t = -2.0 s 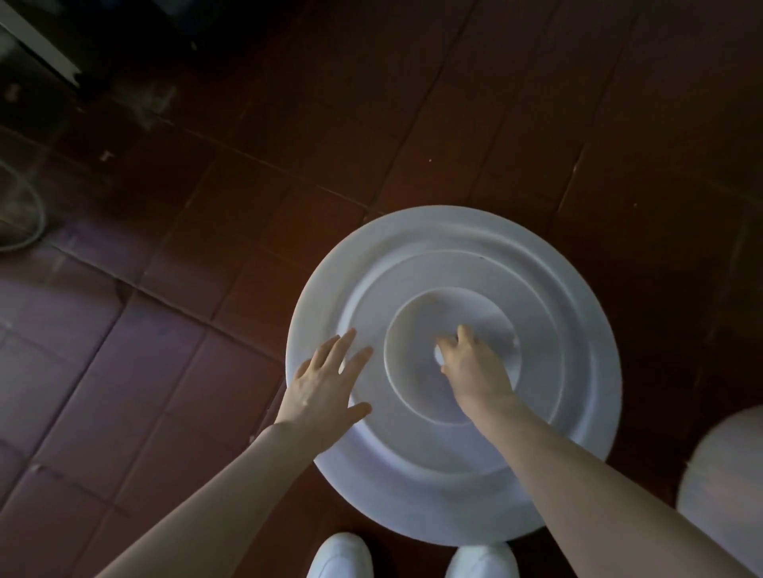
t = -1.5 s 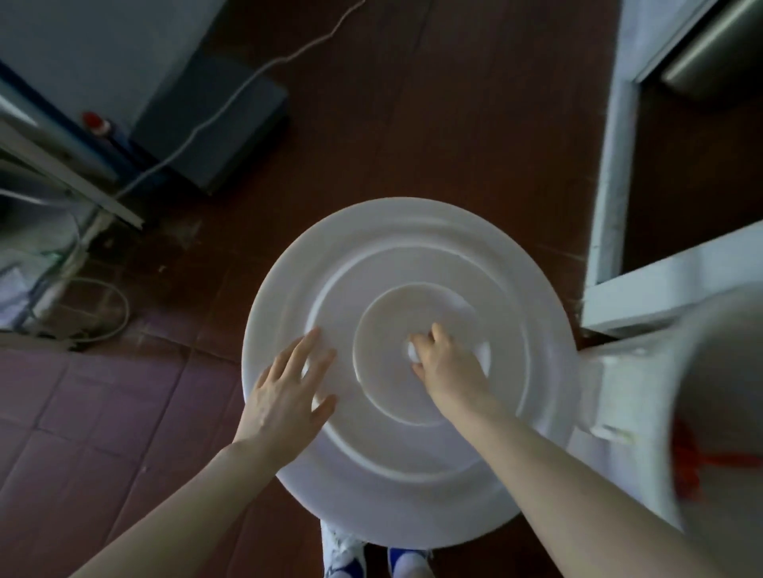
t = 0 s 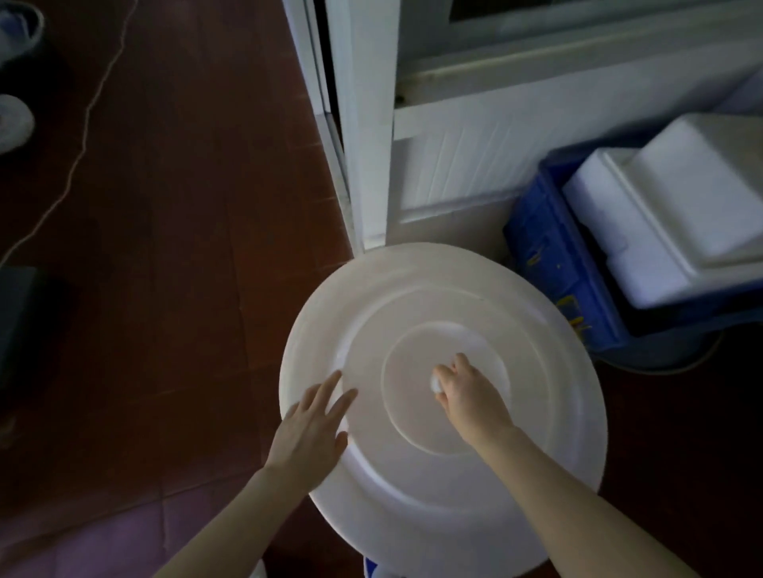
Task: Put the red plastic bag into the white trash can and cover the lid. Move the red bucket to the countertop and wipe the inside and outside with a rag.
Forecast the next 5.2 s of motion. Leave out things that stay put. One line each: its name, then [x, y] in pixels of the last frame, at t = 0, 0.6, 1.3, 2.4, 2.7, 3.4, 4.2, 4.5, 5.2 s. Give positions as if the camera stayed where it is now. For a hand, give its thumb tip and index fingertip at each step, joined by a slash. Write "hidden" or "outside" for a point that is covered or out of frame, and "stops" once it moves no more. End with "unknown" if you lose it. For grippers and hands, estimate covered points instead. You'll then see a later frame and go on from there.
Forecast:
round white trash can lid: [444, 403] [428, 390] [425, 396] stops
left hand: [344, 435]/[354, 389] [323, 430]/[330, 380] [242, 462]/[245, 415] unknown
right hand: [441, 384]/[441, 377] [419, 379]/[421, 372] [371, 399]/[373, 365] unknown

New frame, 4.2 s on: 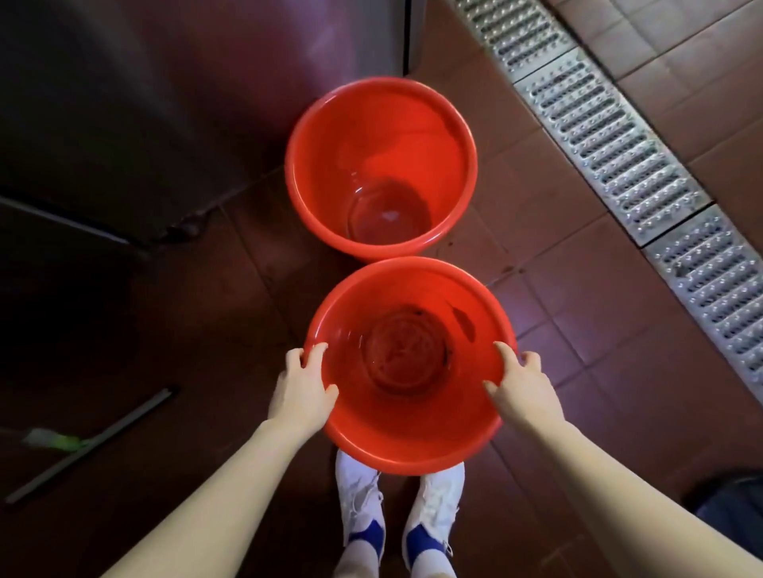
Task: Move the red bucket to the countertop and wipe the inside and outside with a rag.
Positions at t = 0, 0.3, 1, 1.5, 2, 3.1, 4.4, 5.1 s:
red plastic bucket: [411, 364] [414, 370] [694, 281] hidden hidden hidden hidden hidden
left hand: [333, 381]/[321, 341] [320, 386]/[325, 345] [504, 223]/[558, 27] unknown
right hand: [485, 381]/[497, 343] [504, 371]/[501, 359] outside unknown

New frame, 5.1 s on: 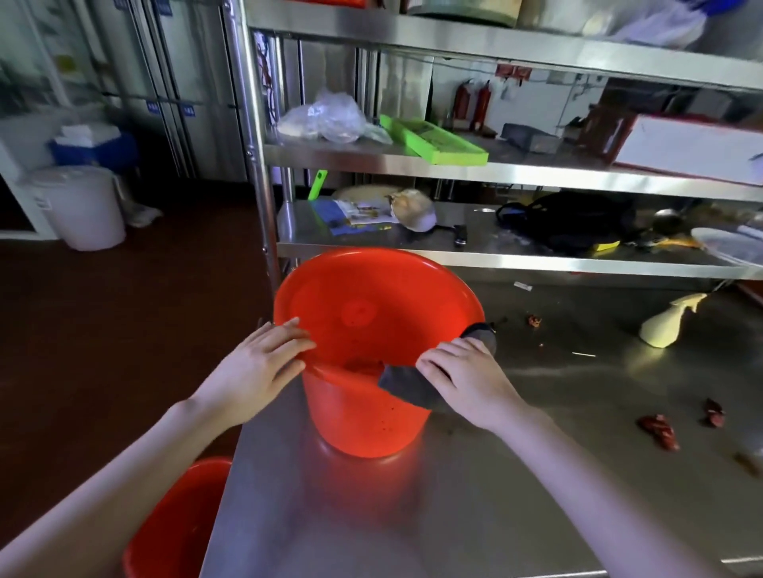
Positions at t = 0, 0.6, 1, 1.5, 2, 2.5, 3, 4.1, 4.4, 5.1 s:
red plastic bucket: [377, 348] [362, 342] [361, 347] [367, 354] [363, 354] [361, 362] [357, 369] [365, 364] [345, 367] [348, 371]
dark gray and yellow rag: [435, 373] [445, 350] [413, 376] [438, 364] [451, 351] [448, 344] [420, 391] [438, 392] [433, 360] [442, 343]
left hand: [307, 365]/[312, 349] [317, 377]/[322, 357] [343, 398]/[340, 376] [323, 389]/[323, 377] [352, 408]/[342, 388] [297, 392]/[309, 367] [352, 418]/[337, 409] [336, 419]/[328, 406] [355, 415]/[341, 403] [286, 409]/[284, 384]
right hand: [423, 360]/[418, 369] [442, 332]/[445, 352] [398, 360]/[400, 386] [419, 360]/[421, 386] [451, 344]/[448, 365] [441, 341]/[443, 360] [396, 382]/[403, 408] [411, 386]/[411, 413] [421, 355]/[426, 376] [440, 342]/[439, 360]

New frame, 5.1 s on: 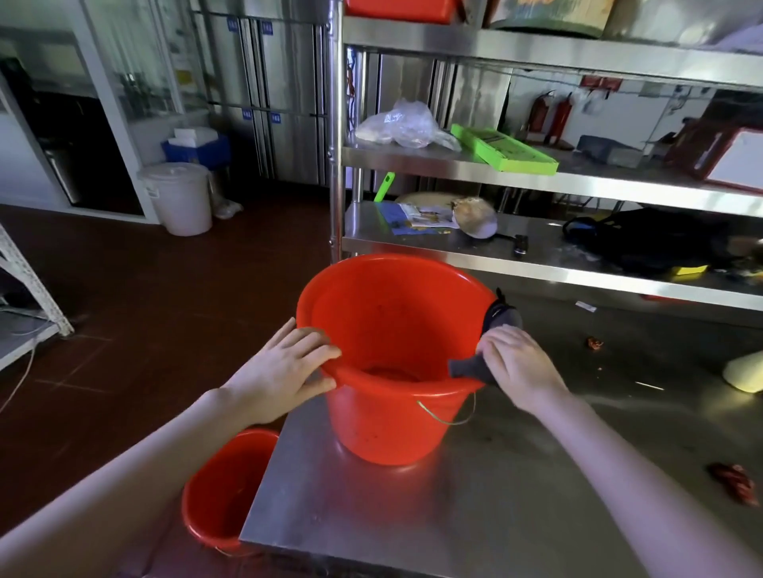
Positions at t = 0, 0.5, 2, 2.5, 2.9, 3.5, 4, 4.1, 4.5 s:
red plastic bucket: [396, 353] [404, 352] [405, 347] [398, 340] [391, 351] [385, 348] [391, 338] [388, 337] [384, 321]
dark gray and yellow rag: [489, 342] [462, 383] [497, 348] [441, 407] [423, 449] [402, 425] [395, 410] [386, 408] [391, 397]
left hand: [339, 376]/[338, 357] [383, 399]/[363, 392] [376, 390]/[371, 376] [334, 373]/[325, 342] [284, 377]/[300, 336] [299, 386]/[309, 341] [310, 372]/[312, 335] [312, 373]/[307, 338] [328, 382]/[303, 351]
right hand: [487, 339]/[484, 357] [421, 372]/[426, 403] [490, 352]/[490, 372] [365, 406]/[391, 414] [342, 496]/[364, 450] [391, 475]/[384, 450] [363, 434]/[374, 420] [353, 428]/[365, 412] [361, 401]/[366, 386]

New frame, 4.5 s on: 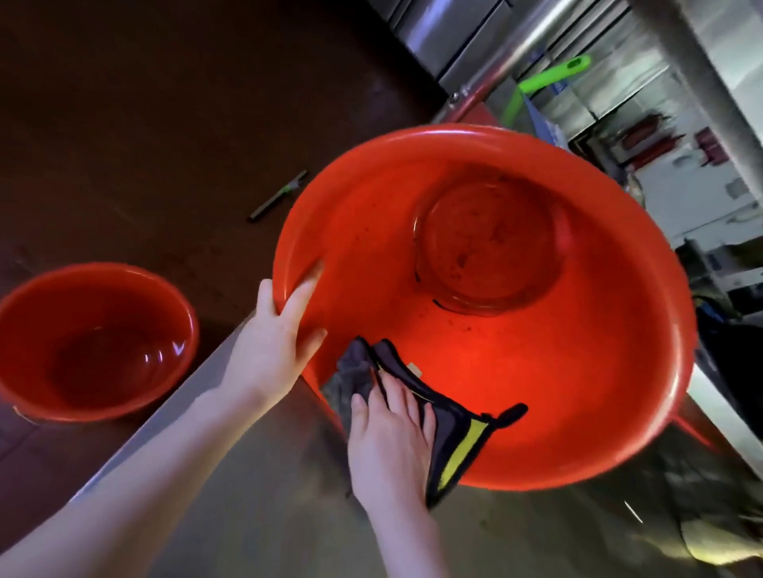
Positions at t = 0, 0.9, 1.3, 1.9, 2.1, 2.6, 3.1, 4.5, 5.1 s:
red plastic bucket: [483, 304] [493, 302] [493, 286] [492, 301] [504, 313] [503, 316] [528, 353] [529, 351] [526, 339]
dark gray and yellow rag: [408, 417] [410, 358] [392, 351] [400, 330] [402, 378] [385, 362] [450, 425] [402, 402] [451, 322]
left hand: [321, 328]/[315, 258] [320, 334]/[315, 270] [322, 333]/[311, 266] [315, 319]/[317, 268] [322, 326]/[326, 277] [325, 331]/[330, 278] [350, 344]/[362, 285] [342, 347]/[349, 307] [352, 274]/[361, 235]
right hand: [358, 396]/[372, 367] [380, 329]/[391, 314] [355, 330]/[369, 309] [367, 311]/[382, 295] [363, 361]/[379, 339] [340, 348]/[359, 318] [395, 414]/[401, 385] [354, 400]/[369, 361] [425, 307]/[440, 294]

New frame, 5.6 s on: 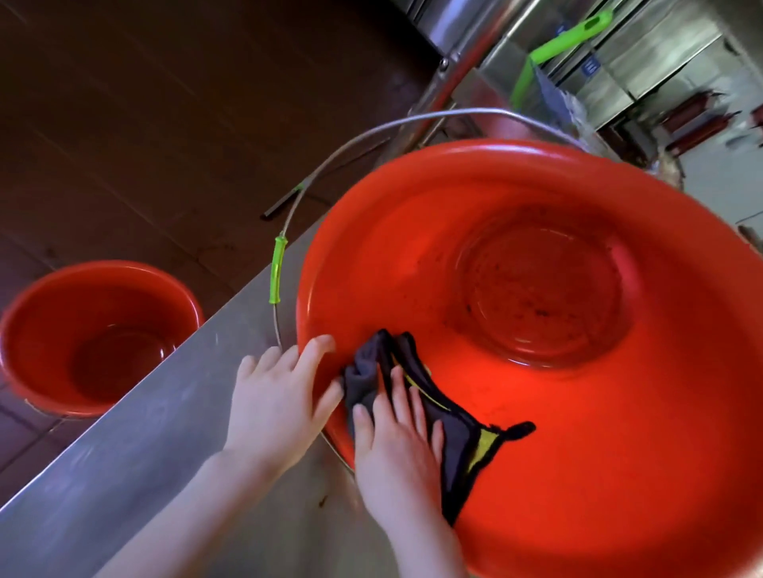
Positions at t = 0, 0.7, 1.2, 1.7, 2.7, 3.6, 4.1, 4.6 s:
red plastic bucket: [539, 358] [533, 358] [539, 360] [556, 381] [546, 339] [512, 365] [577, 411] [560, 381]
dark gray and yellow rag: [411, 417] [409, 392] [397, 392] [427, 408] [429, 365] [408, 380] [501, 418] [460, 397]
left hand: [338, 379]/[327, 351] [335, 377]/[329, 358] [337, 368]/[333, 356] [329, 326]/[342, 281] [345, 392]/[333, 363] [285, 328]/[287, 245] [374, 391]/[380, 360] [372, 413]/[366, 390]
right hand: [362, 405]/[377, 371] [357, 379]/[377, 350] [343, 387]/[364, 350] [381, 433]/[381, 380] [381, 344]/[408, 320] [357, 369]/[377, 341] [446, 409]/[460, 385] [409, 385]/[432, 358]

